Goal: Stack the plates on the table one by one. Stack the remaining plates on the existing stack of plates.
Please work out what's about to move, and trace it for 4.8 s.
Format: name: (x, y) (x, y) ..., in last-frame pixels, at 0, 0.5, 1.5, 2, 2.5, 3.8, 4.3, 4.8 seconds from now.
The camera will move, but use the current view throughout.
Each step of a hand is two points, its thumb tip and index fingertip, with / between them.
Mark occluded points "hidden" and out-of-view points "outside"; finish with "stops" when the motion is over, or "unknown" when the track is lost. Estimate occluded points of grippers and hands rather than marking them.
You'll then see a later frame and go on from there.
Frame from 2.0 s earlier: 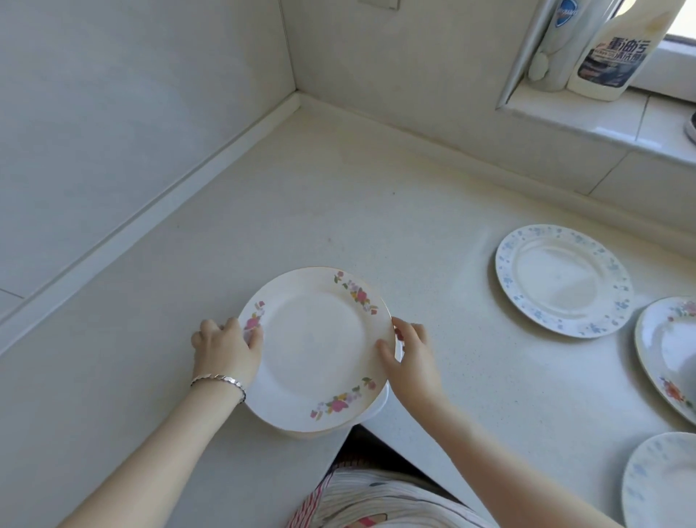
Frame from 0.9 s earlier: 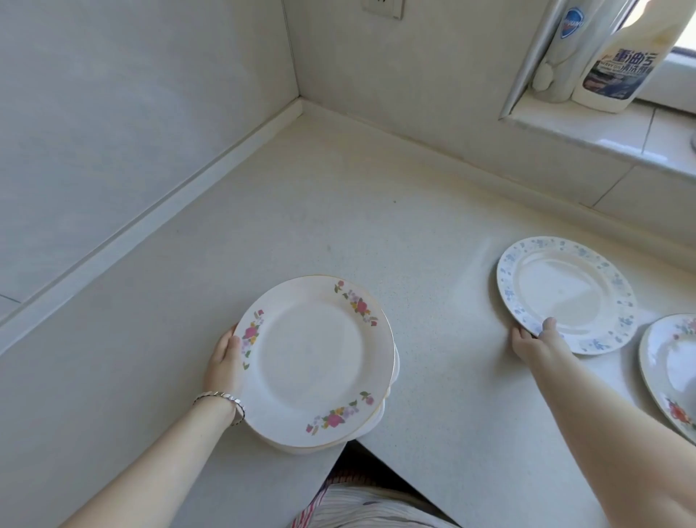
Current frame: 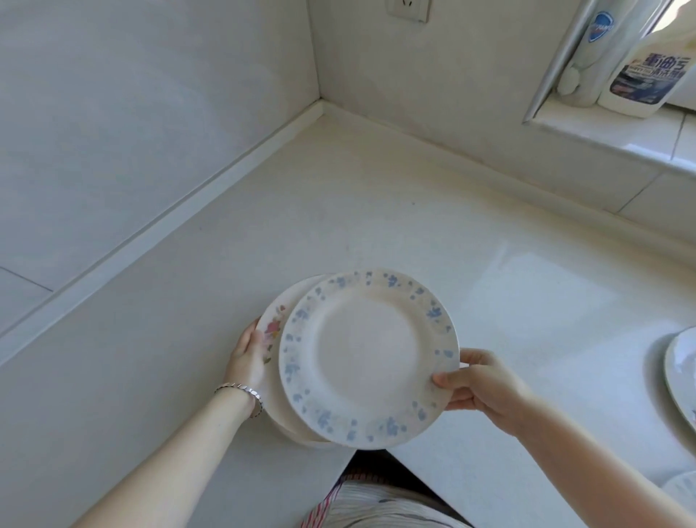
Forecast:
white plate with blue floral rim: (369, 358) (341, 362) (330, 352) (345, 323) hidden hidden hidden hidden
white plate with blue floral rim: hidden hidden hidden outside outside outside (399, 331) (322, 357)
white plate with pink flowers: hidden hidden hidden outside outside outside (591, 318) (447, 286)
left hand: (260, 328)/(267, 314) (257, 327)/(271, 318) (269, 309)/(260, 299) (548, 341)/(555, 351) outside outside (324, 302)/(329, 309) (250, 348)/(256, 351)
right hand: (431, 382)/(423, 367) (404, 366)/(419, 383) (406, 323)/(394, 322) (599, 421)/(587, 419) outside outside (649, 402)/(613, 365) (478, 341)/(478, 330)

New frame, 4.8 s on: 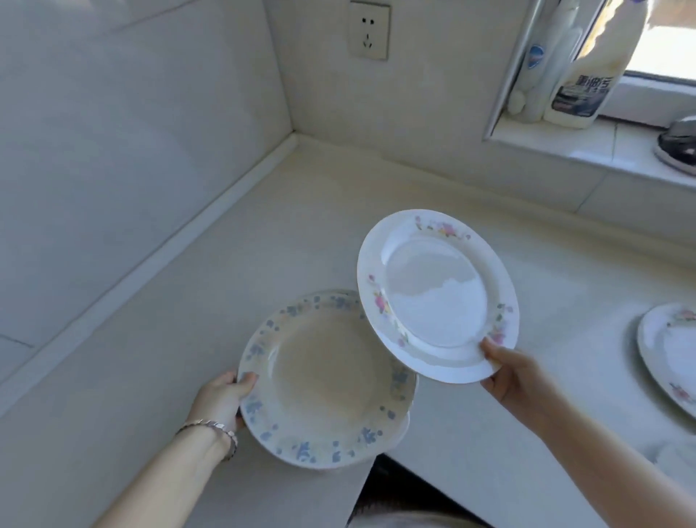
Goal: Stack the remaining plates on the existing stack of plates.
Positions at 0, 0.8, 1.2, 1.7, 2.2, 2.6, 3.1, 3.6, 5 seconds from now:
white plate with blue floral rim: (327, 379) (331, 377) (314, 392) hidden hidden hidden hidden hidden hidden
white plate with pink flowers: (438, 295) (428, 306) (367, 356) (342, 372) (332, 375) (327, 368) stops
white plate with pale blue patterned rim: (680, 466) (680, 466) (680, 466) (680, 466) (680, 466) (680, 466) outside (693, 495) (499, 336)
white plate with orange flowers: (673, 356) (673, 356) (673, 356) (673, 356) (673, 356) (673, 356) (673, 356) (673, 356) outside
left hand: (254, 379)/(261, 381) (262, 358)/(249, 351) (256, 363)/(255, 342) (249, 361)/(255, 343) (249, 356)/(256, 341) (356, 336)/(365, 337) (496, 369)/(521, 377) (531, 382)/(542, 391) (467, 291)/(468, 308)
right hand: (474, 342)/(473, 332) (467, 342)/(462, 336) (419, 364)/(417, 363) (396, 367)/(414, 385) (388, 321)/(389, 303) (487, 366)/(483, 369) (672, 497)/(652, 452) (653, 440)/(669, 417) (679, 378)/(689, 378)

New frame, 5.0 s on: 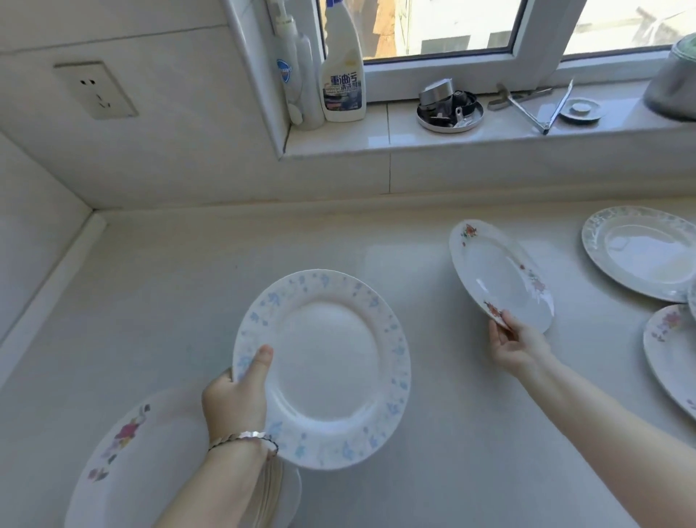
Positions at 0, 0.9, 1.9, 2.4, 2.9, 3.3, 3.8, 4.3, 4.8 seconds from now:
white plate with pale blue patterned rim: (322, 368) (153, 507) (174, 512) hidden hidden hidden hidden hidden hidden
white plate with orange flowers: (501, 278) (279, 343) (213, 431) (159, 495) (171, 494) (152, 506) (138, 514) hidden hidden
left hand: (271, 341)/(272, 362) (76, 518)/outside outside/(65, 506) outside/(62, 501) outside/(79, 515) outside/(109, 503) (124, 425)/(146, 424) (465, 323)/(471, 336) (635, 327)/(651, 336)
right hand: (496, 311)/(502, 308) (327, 379)/(326, 364) (289, 433)/(283, 431) (243, 461)/(252, 455) (222, 391)/(251, 359) (211, 410)/(232, 397) (268, 386)/(270, 407) (541, 342)/(536, 347) outside

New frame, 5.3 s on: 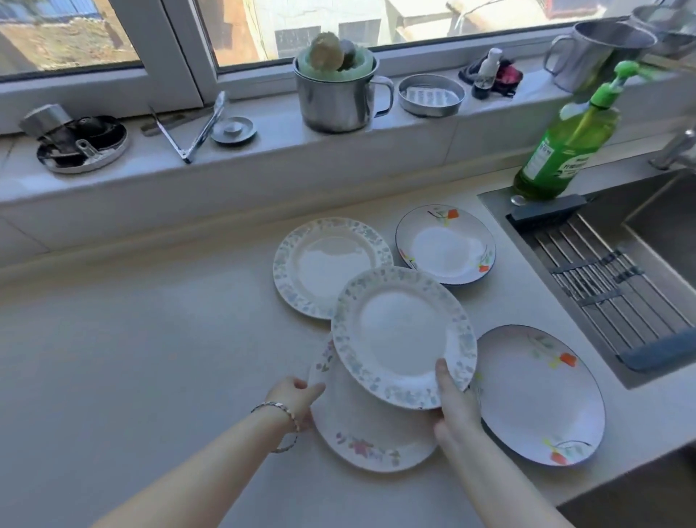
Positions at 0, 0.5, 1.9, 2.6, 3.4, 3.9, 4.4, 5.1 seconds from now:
white plate with pink flowers: (375, 408) (371, 417) outside outside outside hidden hidden hidden
white plate with grey-green leaf rim: (403, 337) (390, 334) outside outside outside outside outside outside
left hand: (322, 386)/(315, 398) (325, 419)/(328, 417) outside outside outside outside outside outside
right hand: (434, 361)/(440, 354) (429, 356)/(430, 346) outside outside outside outside outside outside

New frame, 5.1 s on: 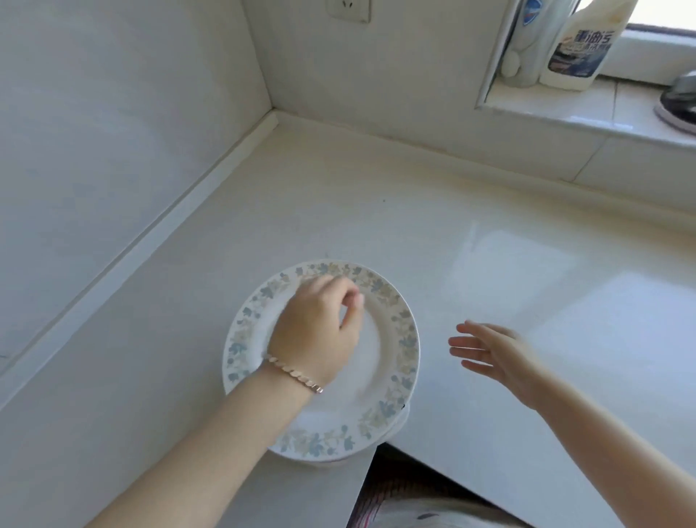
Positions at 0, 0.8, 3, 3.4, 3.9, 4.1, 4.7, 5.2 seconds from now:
white plate with grey-green leaf rim: hidden outside hidden (301, 358) (318, 369) (317, 369) (307, 391) (307, 391)
dark-rimmed plate with orange tulips: hidden outside (678, 265) (523, 257) (465, 256) (451, 254) (328, 327) (316, 352)
left hand: (356, 292)/(352, 300) outside unknown
right hand: (461, 325)/(451, 332) outside (644, 320)/(648, 326) (525, 307)/(523, 311) (482, 302)/(479, 311) (473, 298)/(466, 309) (386, 343)/(384, 359) (383, 354)/(407, 396)

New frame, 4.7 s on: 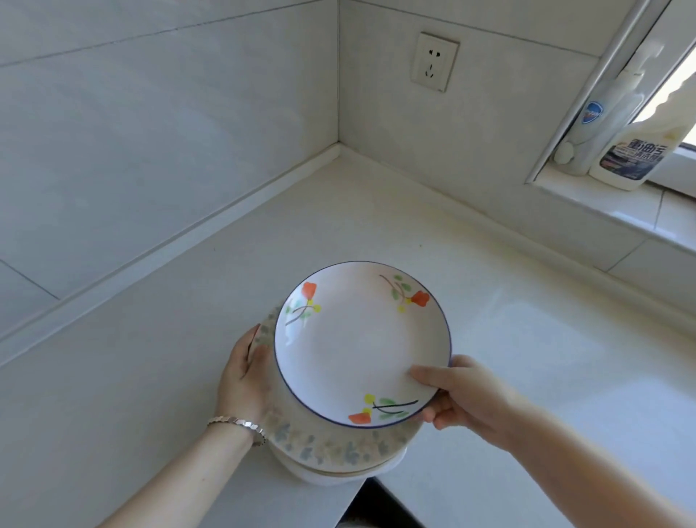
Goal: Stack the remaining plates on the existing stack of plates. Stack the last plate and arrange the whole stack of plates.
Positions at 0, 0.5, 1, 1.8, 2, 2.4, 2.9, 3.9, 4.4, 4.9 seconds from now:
white plate with grey-green leaf rim: (332, 397) (332, 397) (346, 390) hidden hidden hidden hidden hidden (345, 390) (345, 390)
dark-rimmed plate with orange tulips: (362, 343) (342, 364) (346, 363) (330, 362) (330, 362) (330, 362) (330, 362) (330, 362) hidden hidden
dark-rimmed plate with orange tulips: outside outside outside outside outside outside outside (418, 351) (347, 359) (339, 356)
left hand: (265, 339)/(271, 326) (268, 335)/(270, 318) (271, 329)/(265, 313) (602, 393)/(599, 411) outside outside outside (341, 321)/(330, 364) (279, 344)/(251, 381) (241, 346)/(246, 367)
right hand: (408, 373)/(404, 387) (402, 383)/(416, 430) (417, 353)/(399, 336) (656, 442)/(639, 444) outside outside outside (511, 359)/(487, 330) (427, 354)/(416, 345) (448, 343)/(435, 351)

